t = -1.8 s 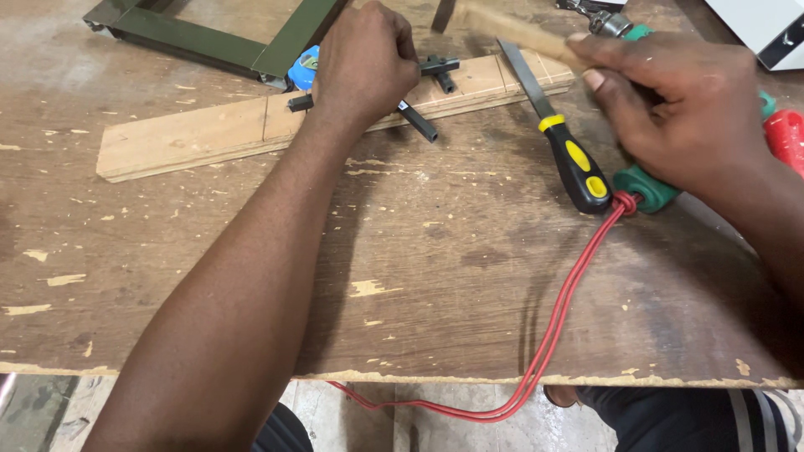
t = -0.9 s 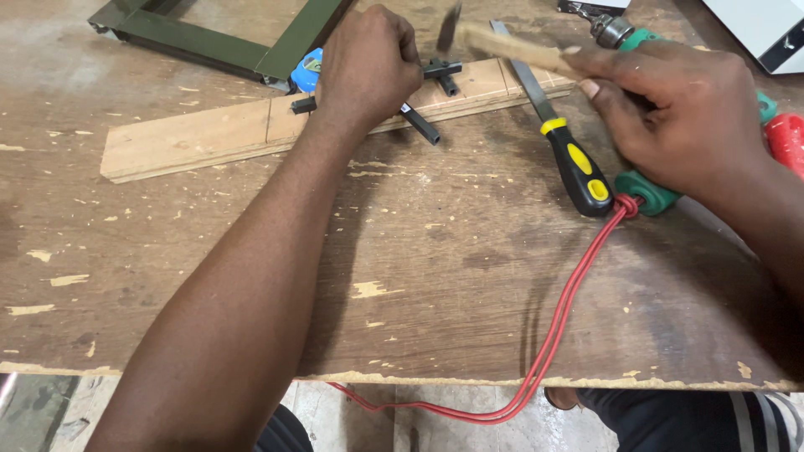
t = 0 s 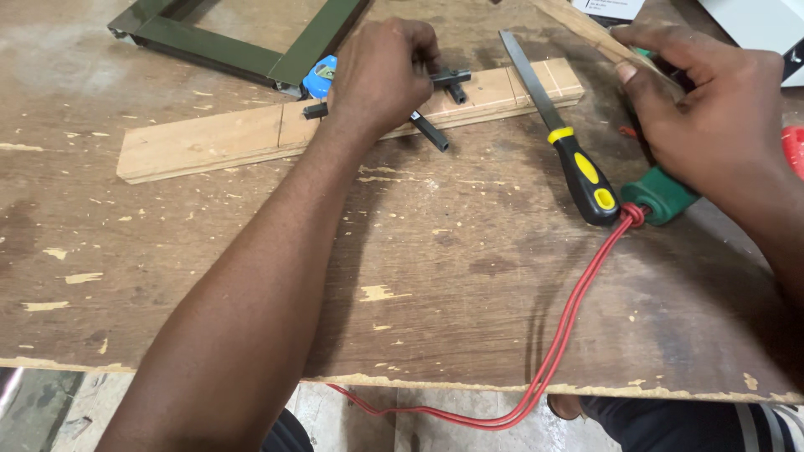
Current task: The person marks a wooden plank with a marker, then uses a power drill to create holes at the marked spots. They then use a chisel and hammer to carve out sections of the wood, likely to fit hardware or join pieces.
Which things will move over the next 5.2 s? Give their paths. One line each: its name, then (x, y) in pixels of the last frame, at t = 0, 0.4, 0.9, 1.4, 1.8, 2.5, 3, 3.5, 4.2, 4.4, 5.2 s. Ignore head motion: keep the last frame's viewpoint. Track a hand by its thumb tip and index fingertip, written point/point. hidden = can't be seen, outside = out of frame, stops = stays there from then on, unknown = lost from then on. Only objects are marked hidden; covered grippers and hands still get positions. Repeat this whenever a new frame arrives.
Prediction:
wooden-handled hammer: (603, 40) (600, 51) (581, 53) (558, 112) (558, 112) (579, 60) (574, 59) outside stops
metal file with black and yellow handle: (560, 133) (560, 133) (560, 133) (560, 133) (560, 133) (560, 133) (486, 134) (616, 119) (533, 110) (538, 125) (517, 134)
right hand: (630, 72)/(624, 32) (632, 84)/(645, 37) (606, 83)/(615, 43) outside outside (620, 84)/(632, 60) (483, 124)/(498, 111) (614, 136)/(606, 107) (539, 136)/(517, 74) (542, 154)/(517, 90) (517, 148)/(504, 111)

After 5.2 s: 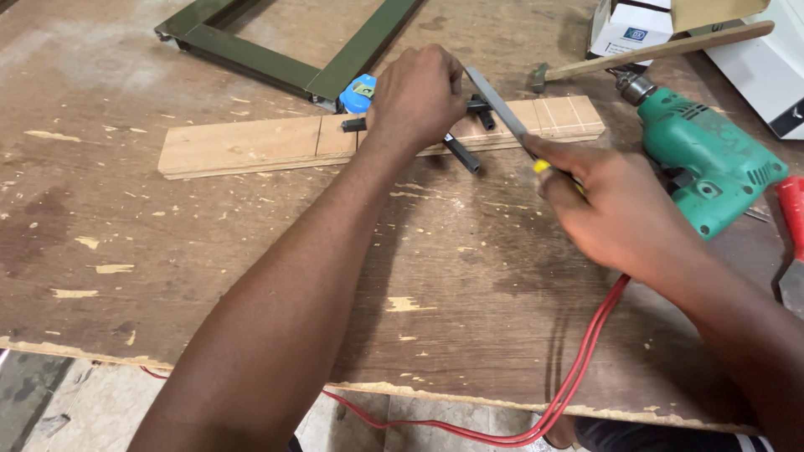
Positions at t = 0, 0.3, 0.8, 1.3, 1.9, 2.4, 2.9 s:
metal file with black and yellow handle: (541, 164) (538, 176) (534, 149) (546, 180) (521, 167) (537, 182) (521, 154)
right hand: (545, 178)/(532, 142) (538, 173)/(514, 129) (557, 173)/(538, 147) (548, 199)/(535, 154) (521, 210)/(522, 150) (523, 210)/(525, 144) (520, 200)/(529, 145)

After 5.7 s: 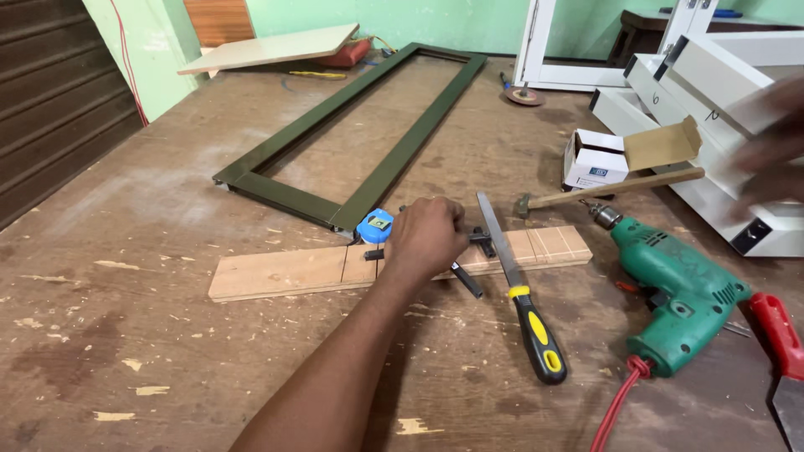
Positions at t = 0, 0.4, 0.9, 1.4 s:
right hand: (766, 178)/(783, 101) (502, 331)/(510, 258) (522, 304)/(516, 274) (538, 327)/(530, 281)

